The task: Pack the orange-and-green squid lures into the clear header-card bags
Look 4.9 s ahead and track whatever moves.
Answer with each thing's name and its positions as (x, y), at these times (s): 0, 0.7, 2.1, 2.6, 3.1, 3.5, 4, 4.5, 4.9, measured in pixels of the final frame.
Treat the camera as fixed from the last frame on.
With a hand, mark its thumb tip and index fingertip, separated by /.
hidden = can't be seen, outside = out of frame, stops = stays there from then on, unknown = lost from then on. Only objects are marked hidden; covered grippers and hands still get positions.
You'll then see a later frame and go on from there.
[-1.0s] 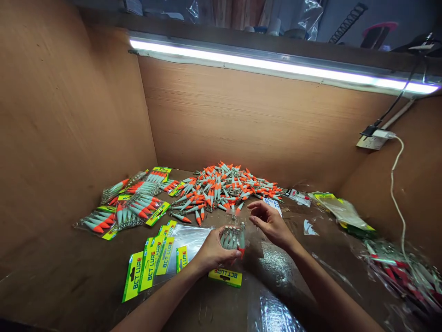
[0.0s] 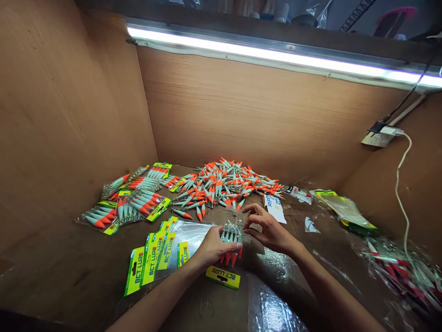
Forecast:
header-card bag filled with squid lures: (229, 255) (234, 266) (242, 259) (245, 255) (232, 258) (229, 259) (232, 259) (229, 263) (243, 243)
left hand: (242, 245)/(238, 237) (242, 278)/(253, 241) (255, 253)/(257, 255) (255, 259)/(257, 259) (238, 278)/(243, 243) (237, 276)/(240, 245) (237, 275)/(241, 245) (239, 258)/(238, 227) (251, 245)/(248, 239)
right hand: (247, 231)/(246, 231) (269, 260)/(268, 260) (260, 261)/(256, 256) (259, 261)/(257, 258) (257, 266)/(258, 264) (255, 269)/(251, 269) (254, 268)/(252, 273) (250, 251)/(249, 258) (258, 222)/(253, 220)

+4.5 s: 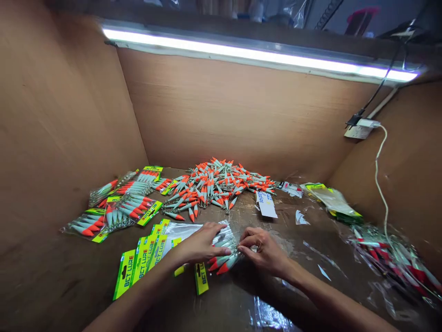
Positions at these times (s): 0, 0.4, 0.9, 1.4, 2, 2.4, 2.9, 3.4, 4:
header-card bag filled with squid lures: (220, 261) (230, 240) (224, 224) (223, 229) (226, 224) (227, 223) (230, 229) (235, 234) (234, 234)
left hand: (229, 255)/(229, 226) (238, 242)/(237, 236) (234, 223)/(230, 221) (233, 220)/(229, 222) (233, 221)/(230, 222) (235, 222)/(233, 221) (238, 228)/(236, 226) (242, 234)/(238, 232) (242, 233)/(238, 233)
right hand: (239, 248)/(239, 255) (244, 218)/(239, 217) (231, 219)/(233, 220) (233, 218)/(234, 225) (236, 213)/(236, 216) (234, 218)/(236, 219) (241, 205)/(240, 208) (242, 207)/(243, 214) (246, 208)/(249, 214)

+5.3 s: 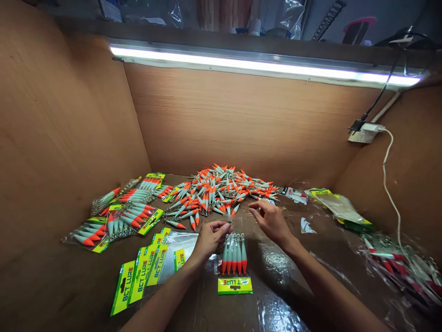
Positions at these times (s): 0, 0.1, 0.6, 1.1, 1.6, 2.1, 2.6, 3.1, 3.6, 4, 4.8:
header-card bag filled with squid lures: (234, 261) (234, 262) (236, 271) (247, 262) (251, 277) (250, 282) (252, 283) (251, 286) (251, 287) (220, 244) (138, 185)
folded white card with blue lettering: (268, 203) (268, 203) (268, 203) (268, 203) (268, 203) (268, 203) (268, 203) (268, 203) (268, 203) (268, 209) (228, 249)
left hand: (231, 223)/(232, 227) (232, 225)/(233, 224) (236, 232)/(241, 231) (237, 228)/(240, 226) (249, 239)/(248, 234) (249, 257)/(247, 249) (252, 280)/(253, 246) (246, 279)/(254, 263) (249, 269)/(252, 248) (213, 232)/(209, 218) (228, 280)/(230, 225)
right hand: (248, 212)/(245, 214) (238, 221)/(233, 220) (240, 217)/(239, 221) (346, 215)/(339, 214) (254, 243)/(255, 244) (255, 247)/(255, 249) (259, 254)/(252, 251) (268, 265)/(259, 267) (275, 273)/(263, 274) (276, 220)/(270, 214) (243, 214)/(235, 211)

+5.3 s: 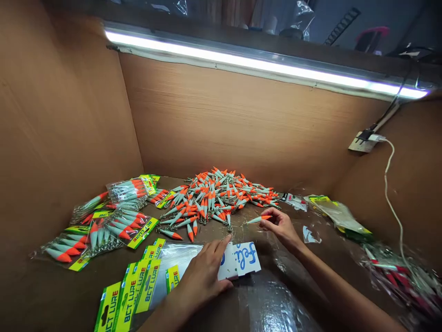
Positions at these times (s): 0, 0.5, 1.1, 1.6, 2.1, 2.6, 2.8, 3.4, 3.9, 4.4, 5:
folded white card with blue lettering: (237, 261) (233, 255) (235, 250) (233, 247) (232, 248) (233, 247) (234, 246) (237, 248) (234, 249) (232, 247) (240, 255)
orange-and-green squid lure: (259, 219) (239, 261) (234, 262) (233, 259) (234, 258) (234, 256) (235, 256) (237, 257) (236, 260) (233, 258) (239, 267)
orange-and-green squid lure: hidden hidden hidden (253, 226) (236, 248) (234, 250) (235, 249) (236, 250) (235, 253) (233, 252) (239, 259)
orange-and-green squid lure: hidden hidden hidden hidden hidden hidden (246, 183) (244, 238) (235, 246) (233, 246) (239, 253)
left hand: (229, 285)/(233, 236) (226, 271)/(236, 232) (222, 267)/(231, 229) (224, 265)/(228, 226) (225, 266)/(229, 225) (222, 265)/(227, 225) (223, 264)/(227, 225) (225, 265)/(230, 225) (224, 267)/(227, 225) (222, 265)/(225, 225) (227, 272)/(234, 230)
right hand: (262, 219)/(261, 217) (239, 261)/(242, 262) (252, 190)/(253, 191) (262, 226)/(258, 225) (241, 236)/(238, 236) (236, 190)/(240, 193) (245, 181)/(244, 188) (255, 237)/(251, 236) (235, 226)/(233, 227) (228, 201)/(226, 201) (267, 235)/(265, 235)

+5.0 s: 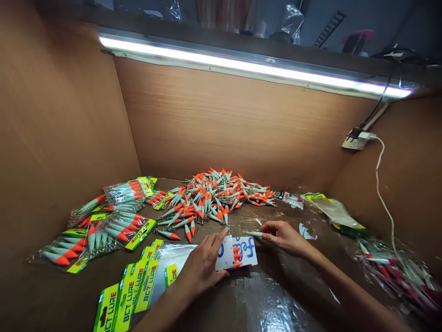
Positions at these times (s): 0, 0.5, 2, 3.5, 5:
folded white card with blue lettering: (235, 253) (235, 257) (233, 255) (235, 262) (278, 257)
orange-and-green squid lure: (235, 265) (236, 269) (237, 270) (237, 274) hidden
orange-and-green squid lure: (235, 257) (236, 263) (237, 263) (237, 268) hidden
orange-and-green squid lure: (235, 251) (235, 255) (237, 256) (236, 262) hidden
orange-and-green squid lure: (257, 234) (242, 246) (237, 249) (237, 257) hidden
orange-and-green squid lure: hidden (262, 229) (238, 242) (237, 250) hidden
empty clear header-card bag: (183, 268) (183, 268) (183, 268) (183, 268) (222, 266)
left hand: (223, 271)/(229, 229) (224, 274)/(231, 231) (226, 277)/(232, 231) (232, 279)/(237, 246) (230, 249)/(222, 261)
right hand: (262, 233)/(260, 233) (253, 248)/(252, 248) (241, 246)/(241, 244) (242, 252)/(241, 253) (269, 253)/(274, 228)

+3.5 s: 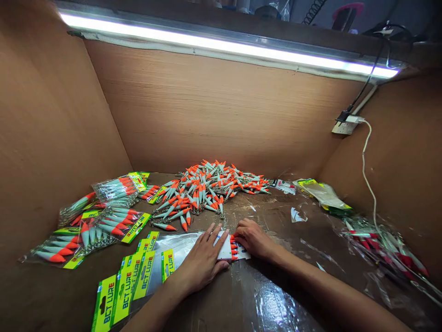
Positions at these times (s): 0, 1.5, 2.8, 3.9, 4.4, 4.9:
folded white card with blue lettering: (230, 247) (270, 240) (260, 256) (261, 257) (260, 256) (254, 258)
orange-and-green squid lure: (232, 258) hidden (255, 268) (258, 269) (257, 268) (251, 271)
orange-and-green squid lure: (232, 253) hidden (255, 261) (258, 262) (258, 261) (251, 264)
orange-and-green squid lure: (231, 247) hidden (254, 255) (256, 256) (256, 255) (250, 258)
orange-and-green squid lure: (231, 243) hidden (253, 249) (255, 250) (254, 249) (249, 252)
orange-and-green squid lure: (231, 237) hidden (252, 244) (253, 245) (253, 244) (248, 247)
empty clear header-card bag: (182, 256) (220, 254) (208, 263) (217, 262) (214, 267) (217, 267)
left hand: (228, 263)/(231, 233) (224, 236)/(217, 247) (245, 287)/(241, 250) (241, 255)/(240, 257) (236, 254)/(236, 259) (236, 253)/(247, 243)
right hand: (237, 238)/(236, 239) (261, 237)/(266, 214) (278, 271)/(259, 230) (281, 270)/(259, 230) (281, 270)/(259, 232) (275, 274)/(254, 235)

